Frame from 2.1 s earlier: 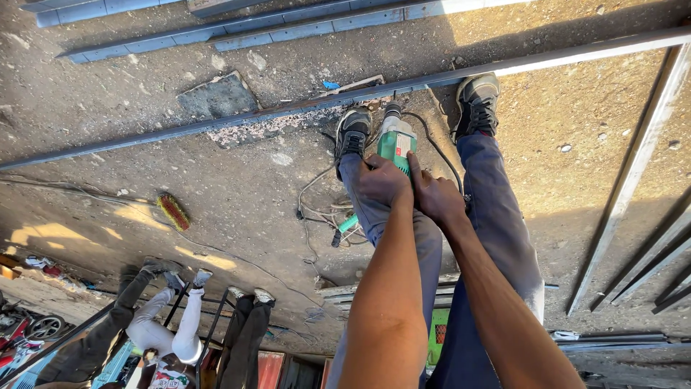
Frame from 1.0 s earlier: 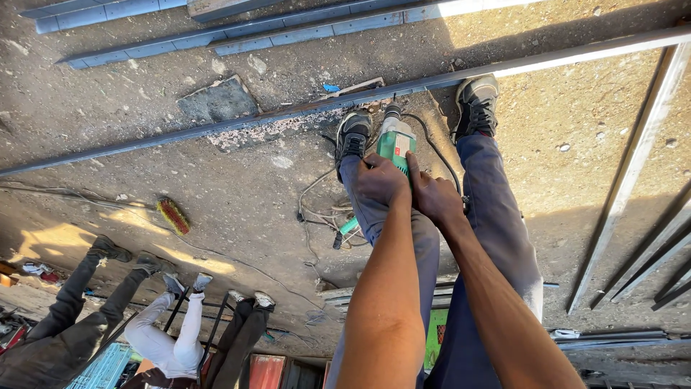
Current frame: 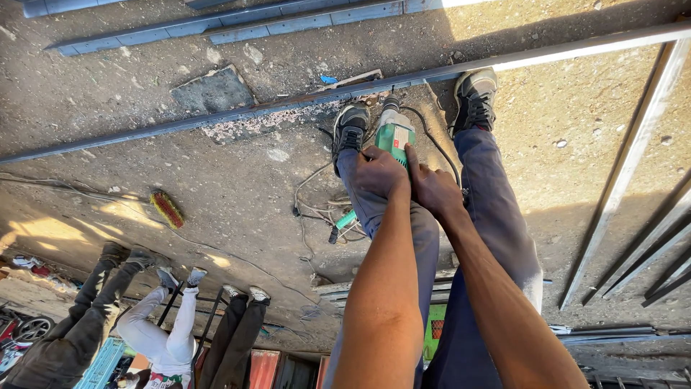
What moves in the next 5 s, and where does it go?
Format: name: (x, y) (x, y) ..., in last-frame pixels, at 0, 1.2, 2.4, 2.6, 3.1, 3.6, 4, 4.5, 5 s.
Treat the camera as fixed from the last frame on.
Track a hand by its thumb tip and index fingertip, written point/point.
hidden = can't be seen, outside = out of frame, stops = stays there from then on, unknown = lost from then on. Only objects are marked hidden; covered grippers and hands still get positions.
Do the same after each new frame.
green electric drill: (394, 136) (394, 136) (404, 198) (409, 204) (394, 174) (372, 152) stops
left hand: (364, 152)/(376, 153) (365, 152)/(376, 153) (390, 189)/(389, 185) (396, 181)/(390, 182) (399, 153)/(393, 152) (377, 129)/(375, 129) (372, 132)/(369, 133) (369, 133)/(363, 132) (368, 133)/(363, 133)
right hand: (417, 184)/(411, 143) (420, 186)/(410, 144) (416, 246)/(419, 197) (424, 252)/(430, 205) (401, 219)/(410, 178) (377, 188)/(387, 155) stops

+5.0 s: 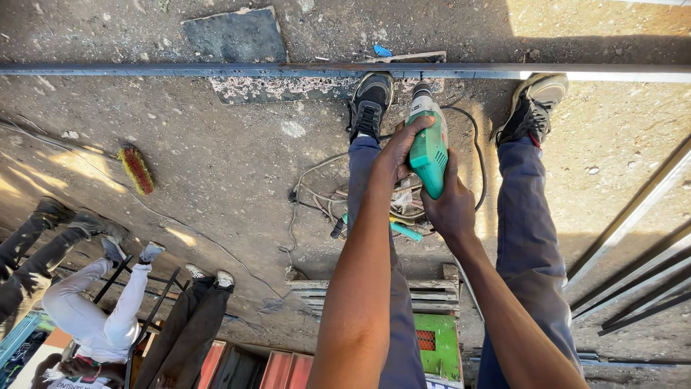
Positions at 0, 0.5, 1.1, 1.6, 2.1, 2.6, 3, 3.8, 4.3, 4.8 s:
green electric drill: (428, 142) (429, 143) (428, 143) (425, 144) (431, 146) (441, 142) (437, 136) (425, 126) stops
left hand: (439, 119)/(416, 120) (438, 122)/(415, 122) (437, 122)/(416, 123) (433, 122)/(418, 124) (446, 132)/(415, 131) (455, 128)/(422, 128) (432, 121)/(410, 119) (436, 138)/(431, 136) (440, 143)/(438, 139) (443, 146)/(443, 141)
right hand: (427, 187)/(452, 151) (428, 188)/(453, 152) (426, 191)/(452, 153) (423, 192)/(449, 153) (438, 195)/(455, 154) (449, 190)/(467, 146) (443, 187)/(460, 140) (440, 191)/(435, 158) (446, 188)/(441, 157) (451, 187)/(447, 158)

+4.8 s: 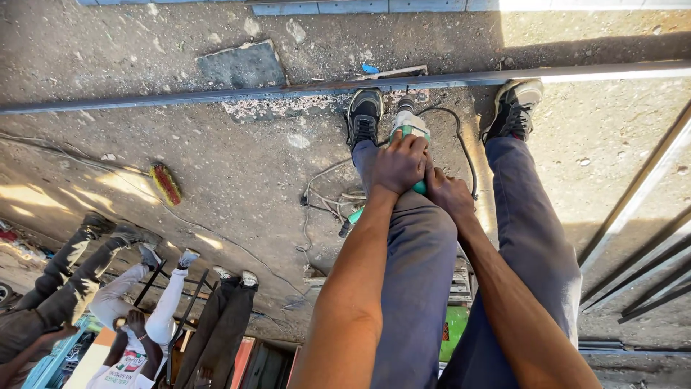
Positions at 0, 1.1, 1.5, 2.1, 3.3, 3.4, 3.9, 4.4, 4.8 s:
green electric drill: (410, 135) (416, 133) (417, 130) stops
right hand: (435, 188)/(429, 163) (435, 181)/(428, 152) (437, 179)/(427, 152) (435, 179)/(431, 160) (443, 177)/(434, 146) (444, 178)/(437, 154) (442, 177)/(438, 160) (440, 178)/(438, 162) (439, 177)/(435, 152)

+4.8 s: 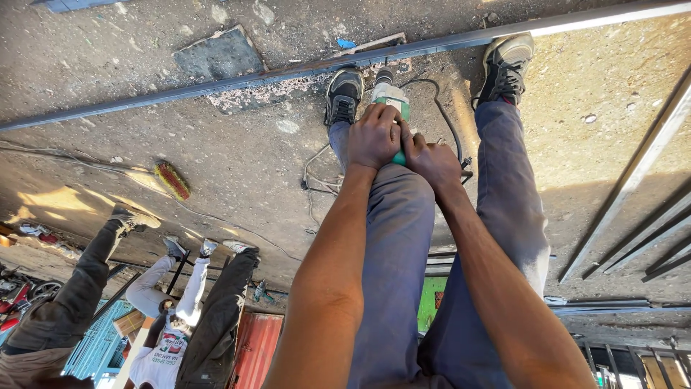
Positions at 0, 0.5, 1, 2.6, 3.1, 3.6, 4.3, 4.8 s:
green electric drill: (390, 108) (388, 109) (386, 111) (346, 214) (328, 215) (296, 202) (279, 208) (283, 210)
long blue-grey steel angle bar: (337, 63) (337, 63) (337, 63) (337, 63) (332, 50) (293, 69) (256, 88) (260, 92)
left hand: (393, 122)/(398, 123) (392, 122)/(396, 124) (388, 123)/(392, 125) (317, 178)/(333, 173) (301, 188)/(313, 173) (277, 179)/(288, 167) (259, 186)/(271, 172) (265, 188)/(276, 175)
right hand: (414, 156)/(407, 131) (416, 157)/(406, 130) (418, 151)/(396, 121) (413, 214)/(412, 199) (467, 35)/(473, 20) (446, 60)/(450, 54) (225, 86)/(231, 86) (426, 68)/(441, 45)

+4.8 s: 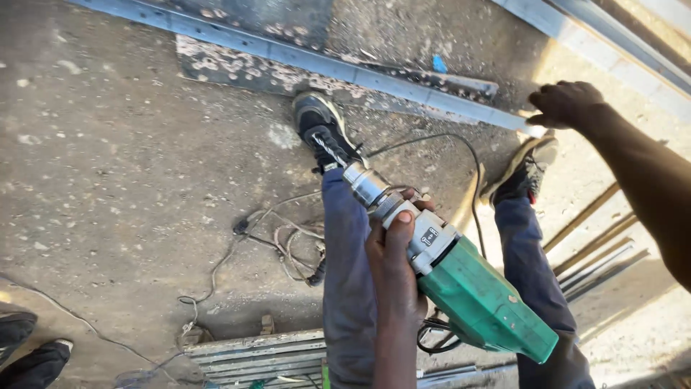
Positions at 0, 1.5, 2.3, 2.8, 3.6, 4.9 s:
green electric drill: (451, 268) (469, 262) (487, 262) (495, 246) (598, 255) (538, 176)
long blue-grey steel angle bar: (302, 59) (319, 72) (321, 49) stops
left hand: (407, 217)/(408, 196) (435, 209)/(436, 198) (464, 208)/(458, 203) (517, 201)/(503, 197) (584, 211)/(576, 217) (556, 137)/(525, 138)
right hand: (523, 123)/(536, 106) (444, 84)/(456, 91) (480, 148)/(479, 149) (520, 302)/(506, 304) (658, 281)/(592, 280) (541, 224)/(564, 194)

